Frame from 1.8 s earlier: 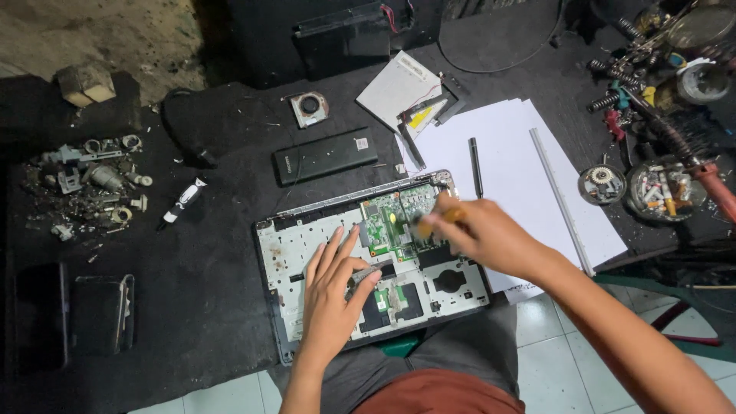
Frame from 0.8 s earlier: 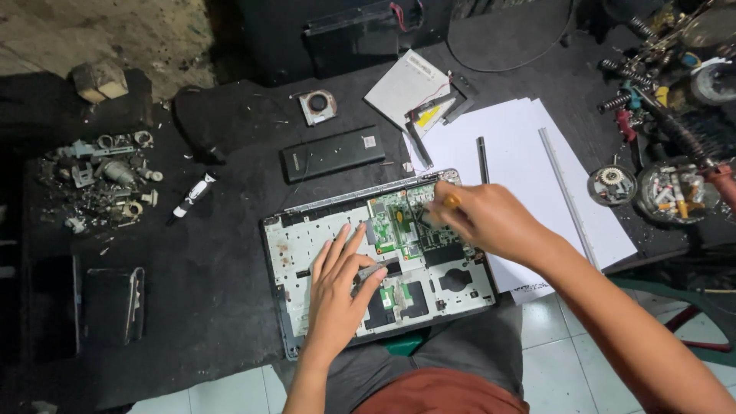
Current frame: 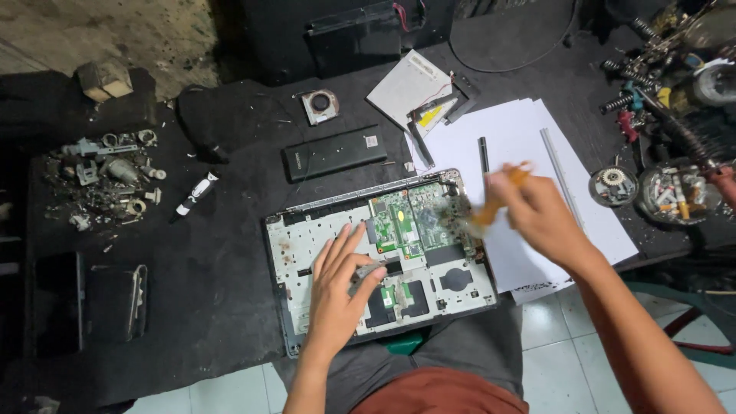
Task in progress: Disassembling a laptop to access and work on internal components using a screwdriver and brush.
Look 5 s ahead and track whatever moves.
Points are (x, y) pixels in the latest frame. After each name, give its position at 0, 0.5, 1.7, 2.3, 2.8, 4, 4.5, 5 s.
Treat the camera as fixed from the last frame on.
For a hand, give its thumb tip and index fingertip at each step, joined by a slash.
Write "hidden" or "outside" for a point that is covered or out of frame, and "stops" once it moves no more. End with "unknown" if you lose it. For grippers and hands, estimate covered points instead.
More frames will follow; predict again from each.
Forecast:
orange-handled brush: (495, 204) (516, 224) stops
small silver heatsink: (368, 270) (368, 266) (436, 253) (430, 223) stops
left hand: (385, 273)/(375, 274) (369, 274)/(370, 259) (430, 263)/(435, 229) (383, 248)/(369, 209) (389, 250)/(375, 208) (400, 255)/(399, 225) (434, 267)/(423, 227) (434, 270)/(423, 226)
right hand: (496, 179)/(489, 212) (527, 238)/(521, 218) (455, 276)/(456, 267) (439, 238)/(444, 241) (439, 234)/(442, 212) (458, 233)/(443, 208) stops

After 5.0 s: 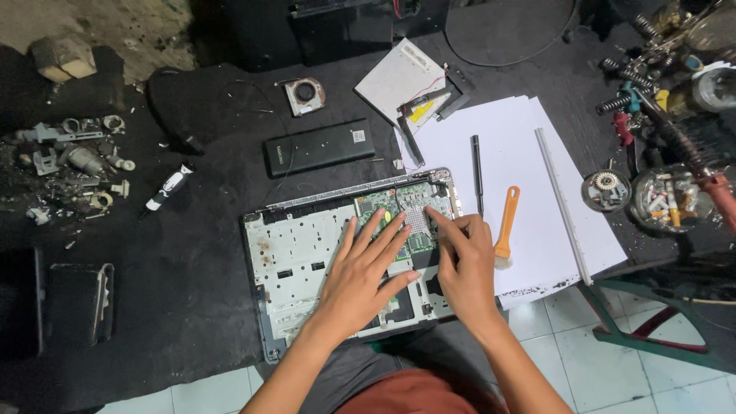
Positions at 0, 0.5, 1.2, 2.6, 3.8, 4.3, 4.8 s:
left hand: (420, 275)/(409, 228) (423, 277)/(410, 227) (424, 282)/(409, 224) (426, 285)/(409, 225) (426, 286)/(410, 224) (423, 283)/(408, 224) (321, 183)/(322, 180)
right hand: (449, 240)/(427, 210) (445, 240)/(426, 210) (444, 239)/(428, 211) (446, 241)/(425, 212) (445, 240)/(425, 212) (444, 232)/(429, 208) (495, 169)/(502, 169)

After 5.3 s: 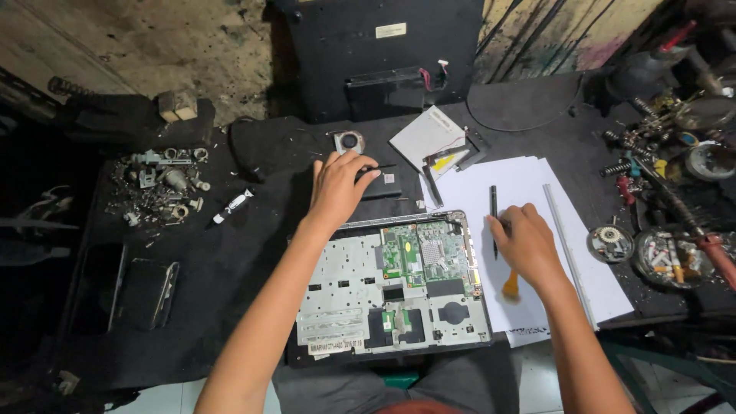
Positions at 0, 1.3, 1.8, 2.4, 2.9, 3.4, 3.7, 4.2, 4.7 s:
black screwdriver: (493, 216) (549, 372) (521, 376) (508, 365) (517, 354) (518, 265) (481, 260) (469, 265) (460, 265)
left hand: (376, 175)/(375, 170) (425, 331)/(436, 323) (425, 334)/(439, 334) (431, 325)/(443, 320) (440, 319)/(450, 312) (433, 291)/(430, 254) (434, 294)/(436, 252) stops
right hand: (492, 221)/(506, 224) (520, 361)/(509, 339) (486, 368)/(484, 343) (473, 369)/(555, 386) (479, 345)/(555, 372) (489, 268)/(558, 256) (471, 271)/(506, 252) (462, 273)/(488, 252) (457, 273)/(462, 245)

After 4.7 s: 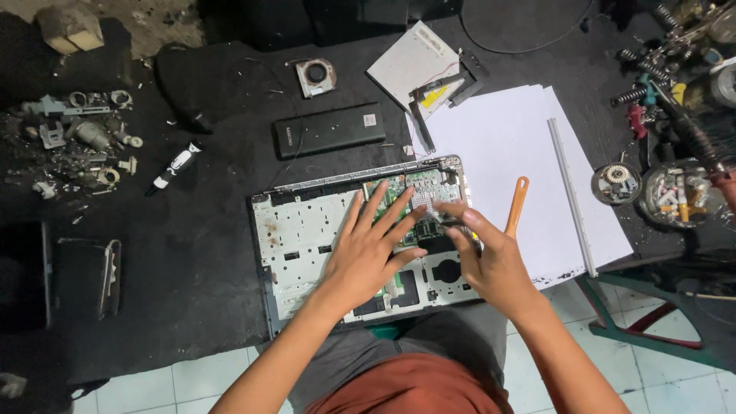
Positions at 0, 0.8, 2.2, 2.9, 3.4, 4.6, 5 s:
right hand: (450, 228)/(459, 200) (456, 227)/(471, 193) (451, 228)/(470, 190) (455, 225)/(494, 185) (455, 230)/(482, 191) (458, 226)/(490, 205) (456, 226)/(491, 213)

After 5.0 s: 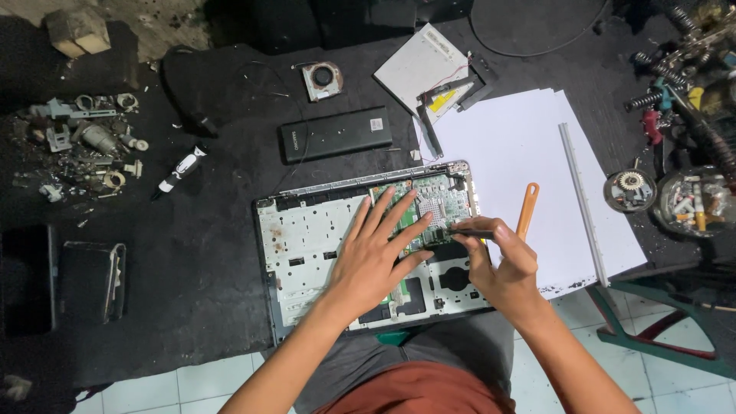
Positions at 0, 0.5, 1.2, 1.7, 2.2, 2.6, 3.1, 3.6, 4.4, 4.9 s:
black screwdriver: (473, 232) (471, 232) (469, 231) (457, 221) (458, 221) (453, 215) (449, 215) (448, 215) (523, 203) (566, 363)
left hand: (432, 255)/(433, 215) (432, 254)/(432, 216) (432, 253)/(430, 216) (430, 254)/(421, 206) (431, 250)/(421, 208) (418, 239)/(414, 203) (319, 137)/(316, 132) (311, 136)/(307, 134) (307, 184)/(316, 188) (449, 342)/(412, 321)
right hand: (463, 233)/(500, 221) (463, 232)/(498, 220) (461, 233)/(494, 217) (440, 214)/(441, 193) (437, 210)/(439, 195) (440, 211)/(439, 195) (436, 212)/(437, 193) (435, 212)/(436, 193) (500, 225)/(505, 169) (507, 357)/(697, 399)

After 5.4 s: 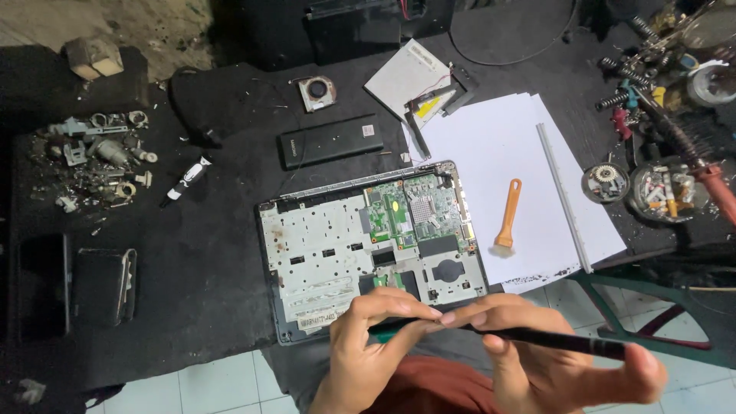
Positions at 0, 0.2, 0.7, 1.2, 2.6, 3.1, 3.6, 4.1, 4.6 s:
black screwdriver: (543, 338) (532, 332) (506, 300) (449, 169) (426, 179) stops
left hand: (437, 328)/(402, 306) (438, 327)/(405, 304) (436, 315)/(417, 293) (434, 264)/(424, 214) (432, 258)/(422, 216) (431, 258)/(422, 220) (431, 258)/(420, 223) (432, 258)/(423, 220) (431, 257)/(424, 218)
right hand: (488, 339)/(622, 349) (481, 325)/(580, 335) (473, 307)/(558, 295) (434, 186)/(478, 139) (417, 190)/(436, 154) (413, 190)/(428, 151) (406, 193)/(425, 166) (413, 193)/(433, 155) (418, 190)/(428, 154)

